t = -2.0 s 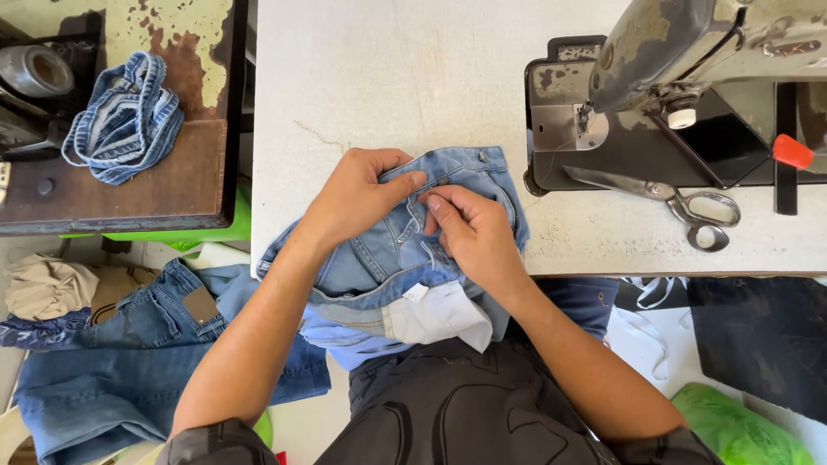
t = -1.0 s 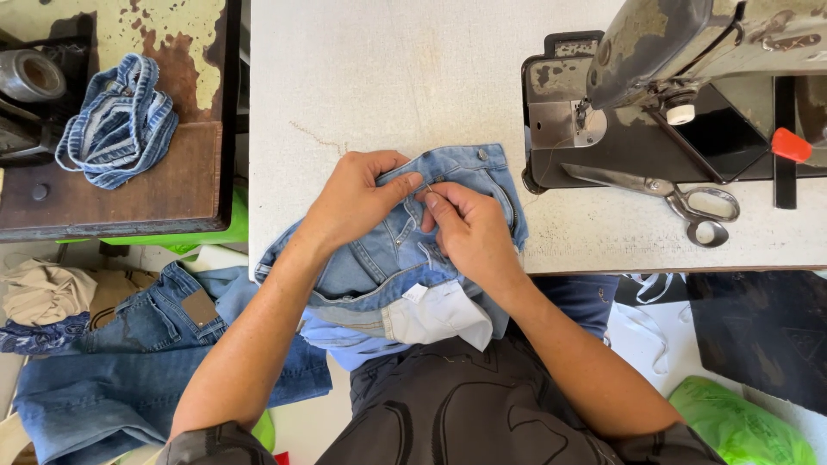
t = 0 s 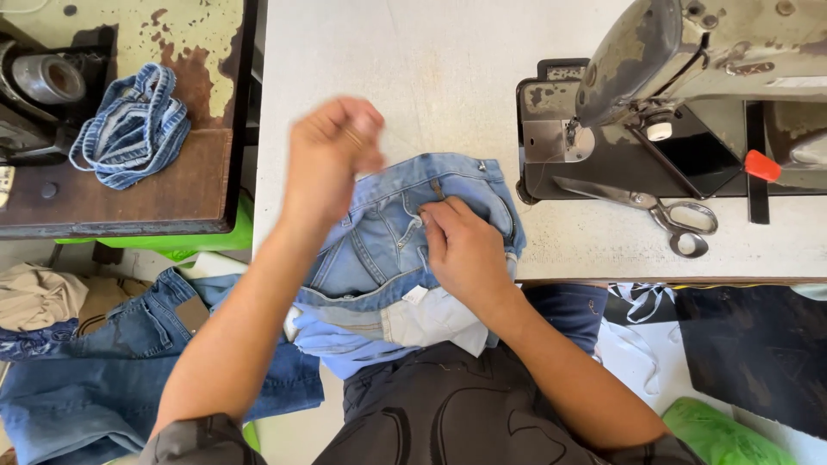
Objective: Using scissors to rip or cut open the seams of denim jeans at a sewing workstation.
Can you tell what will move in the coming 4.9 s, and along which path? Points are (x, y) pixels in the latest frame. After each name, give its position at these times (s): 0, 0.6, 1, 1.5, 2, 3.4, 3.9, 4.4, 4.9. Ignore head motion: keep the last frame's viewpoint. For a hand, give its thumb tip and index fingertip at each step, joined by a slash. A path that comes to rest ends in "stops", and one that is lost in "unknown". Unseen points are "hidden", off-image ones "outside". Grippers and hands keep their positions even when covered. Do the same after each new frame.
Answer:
large metal scissors: (646, 203) (646, 203) (613, 195) (491, 222) (533, 214) (592, 203) (591, 235) (455, 287) (451, 286)
blue seam ripper: hidden (537, 202) (575, 223) stops
crinkled tan thread: (355, 136) (314, 45) (323, 37) (358, 29) hidden (282, 179) stops
left hand: (378, 122)/(379, 122) (320, 29)/(320, 32) (314, 16)/(304, 32) (353, 14)/(344, 12) (324, 84)/(327, 133) (407, 198)/(401, 192) (396, 180)/(388, 182) (404, 179)/(395, 194) (395, 193)/(391, 205)
right hand: (429, 216)/(418, 213) (546, 211)/(532, 194) (586, 199)/(590, 170) (473, 216)/(482, 217) (487, 209)/(488, 201) (651, 237)/(633, 207) (645, 279)/(634, 259) (463, 348)/(484, 350) (457, 337)/(479, 346)

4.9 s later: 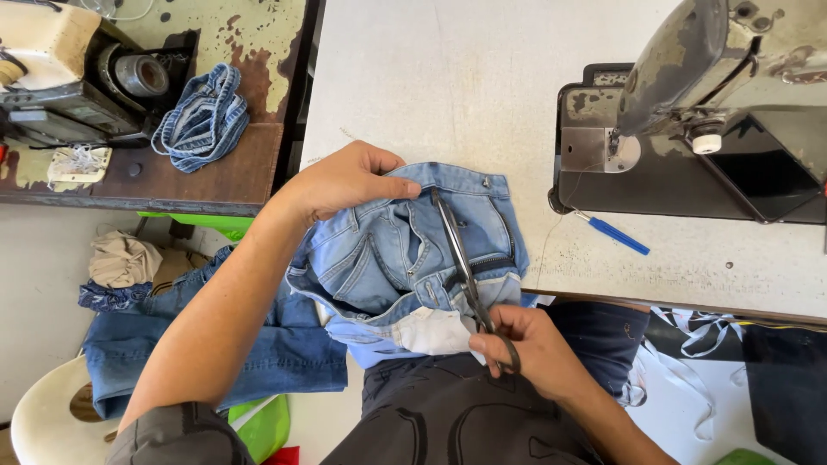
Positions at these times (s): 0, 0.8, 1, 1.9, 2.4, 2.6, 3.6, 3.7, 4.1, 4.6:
light blue denim jeans: (411, 261) (404, 266) (402, 269) (405, 268) (411, 273) (409, 269) (413, 311) (413, 317) (431, 294) (423, 300)
large metal scissors: (469, 287) (440, 269) (439, 270) (434, 261) (678, 242) (692, 214) (701, 219) stops
denim belt loop: (456, 213) (456, 213) (456, 213) (456, 213) (456, 213) (456, 213) (542, 243) (549, 245) (590, 259) hidden
left hand: (420, 189)/(415, 200) (401, 228)/(391, 238) (401, 231)/(373, 240) (395, 223)/(392, 230) (417, 222)/(400, 212) (416, 218)/(395, 235) (453, 274)/(447, 280) (454, 273)/(444, 280) (421, 247)/(419, 244) unknown
right hand: (469, 338)/(492, 350) (434, 334)/(451, 321) (435, 330)/(456, 324) (431, 304)/(465, 321) (648, 290)/(700, 333) (678, 268)/(714, 277) (477, 206)/(486, 255) (485, 219)/(493, 260) (626, 285)/(617, 297) outside

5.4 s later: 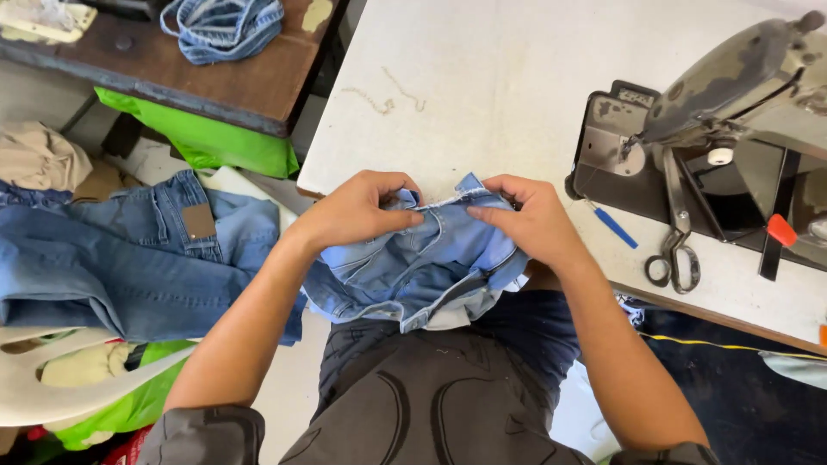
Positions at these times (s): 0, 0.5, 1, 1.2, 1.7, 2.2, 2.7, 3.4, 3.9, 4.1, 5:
light blue denim jeans: (416, 261) (428, 287) (446, 261) (485, 268) (470, 262) (467, 264) (464, 266) (413, 254) (405, 256) (404, 258) (409, 247)
slim dark metal tweezers: hidden hidden outside outside outside outside (784, 313) (523, 220) (501, 219) (497, 215) (488, 148)
red tailor's chalk: (782, 231) (782, 231) (782, 231) (784, 230) (768, 248) (799, 271) stops
left hand: (415, 221)/(427, 205) (395, 265)/(396, 259) (466, 231)/(459, 229) (467, 242)/(464, 238) (451, 231)/(455, 223) (457, 225)/(463, 220) (473, 225)/(475, 220) (467, 220)/(483, 219) (460, 217)/(483, 218) (459, 216)/(481, 218) (454, 203)/(459, 208)
right hand: (466, 215)/(465, 195) (506, 233)/(517, 205) (814, 292)/(826, 277) (793, 242)/(805, 226) (775, 247)/(777, 251) outside (760, 330)/(753, 298) (497, 226)/(497, 213) (485, 217)/(484, 215) (483, 212)/(480, 209) (470, 175)/(467, 189)

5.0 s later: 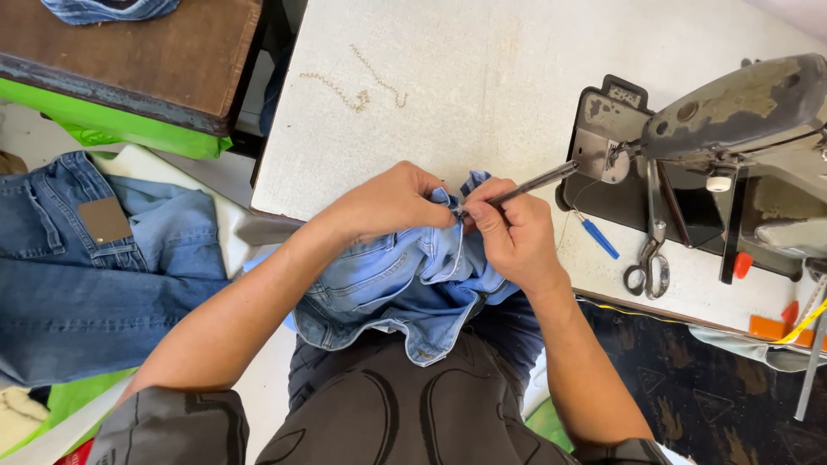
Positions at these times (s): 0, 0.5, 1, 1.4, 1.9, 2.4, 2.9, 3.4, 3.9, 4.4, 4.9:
light blue denim jeans: (401, 274) (403, 273) (403, 272) (403, 273) (436, 270) (451, 283) (443, 304) (433, 327) (436, 321) (434, 311) (453, 334)
slim dark metal tweezers: (519, 189) (532, 190) (527, 197) (529, 198) (603, 233) (689, 234) (752, 234) stops
left hand: (450, 220)/(453, 223) (449, 219)/(452, 222) (451, 217)/(451, 218) (450, 216)/(452, 216) (450, 216)/(453, 215) (462, 228)/(459, 222) (474, 280)/(479, 271) (488, 340)/(479, 349) (472, 314)/(447, 322) (496, 320)/(483, 342) (494, 322)/(453, 330)
right hand: (474, 195)/(468, 209) (477, 193)/(470, 204) (474, 198)/(469, 208) (477, 197)/(470, 210) (588, 257)/(587, 276) (722, 232)/(739, 237) (477, 276)/(481, 271) (502, 349)/(524, 371) (520, 324)/(532, 331) (494, 333)/(519, 351) (530, 321)/(533, 343)

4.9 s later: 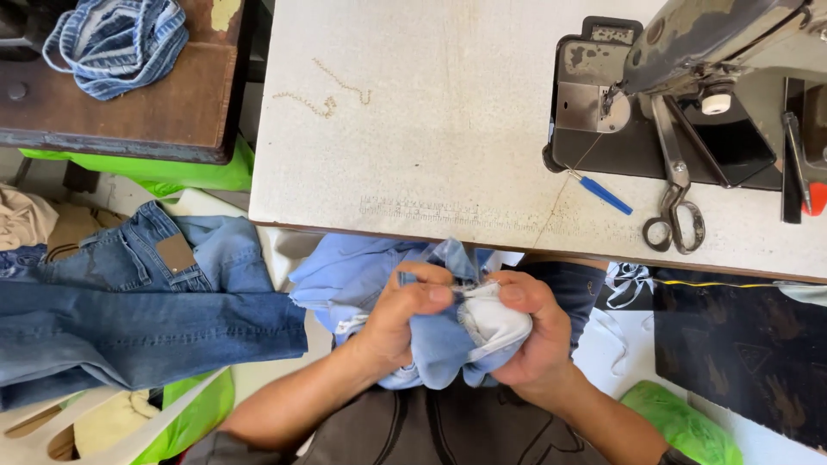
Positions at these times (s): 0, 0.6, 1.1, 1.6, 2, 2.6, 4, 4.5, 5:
light blue denim jeans: (420, 310) (395, 287) (446, 279) (421, 268) (427, 270) (425, 269) (437, 275) stops
large metal scissors: (677, 174) (677, 174) (677, 174) (672, 240) (589, 293) (610, 302) (601, 324) (605, 326) (616, 308)
left hand: (455, 293)/(420, 306) (460, 274)/(433, 290) (481, 253)/(483, 266) (500, 232)/(508, 239) (513, 246)/(513, 253) (512, 254)/(515, 259) (516, 259)/(503, 266) (518, 279)/(508, 284) (509, 276)/(500, 286)
right hand: (502, 289)/(512, 312) (468, 284)/(491, 302) (618, 175)/(628, 167) (658, 218)/(649, 208) (544, 274)/(552, 275) (546, 265)/(561, 267) (555, 282)/(548, 270) (542, 282)/(552, 284) (554, 266)/(571, 261)

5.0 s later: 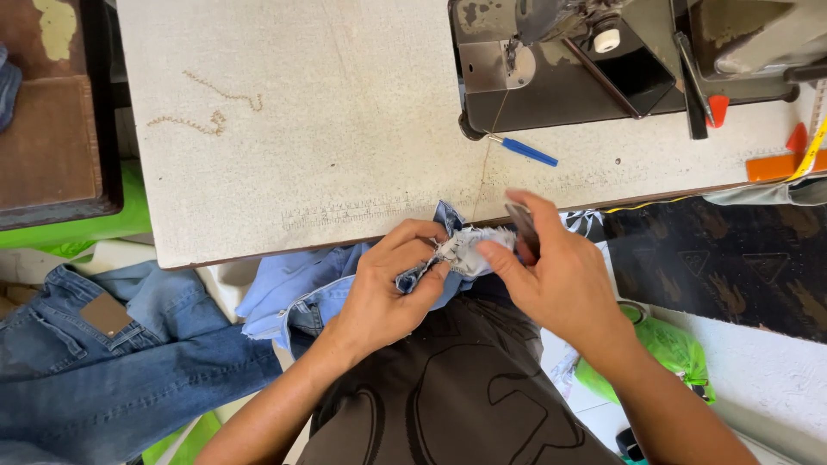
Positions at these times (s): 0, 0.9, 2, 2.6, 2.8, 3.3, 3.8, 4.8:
light blue denim jeans: (377, 282) (384, 285) (385, 288) (380, 290) (381, 290) (381, 284) (381, 288) (352, 344)
large metal scissors: (556, 265) (534, 255) (530, 293) (517, 285) (516, 285) (539, 249) (525, 253) (672, 223)
left hand: (445, 262)/(438, 274) (413, 256)/(414, 245) (430, 231)/(434, 223) (430, 235)/(435, 230) (431, 238)/(434, 233) (412, 233)/(422, 224) (401, 225)/(413, 216) (363, 286)/(374, 272)
right hand: (488, 239)/(505, 229) (485, 236)/(493, 252) (484, 259)/(471, 247) (455, 253)/(462, 246) (451, 249)/(462, 246) (472, 225)/(485, 202) (476, 231)/(489, 253) (437, 255)/(415, 195)

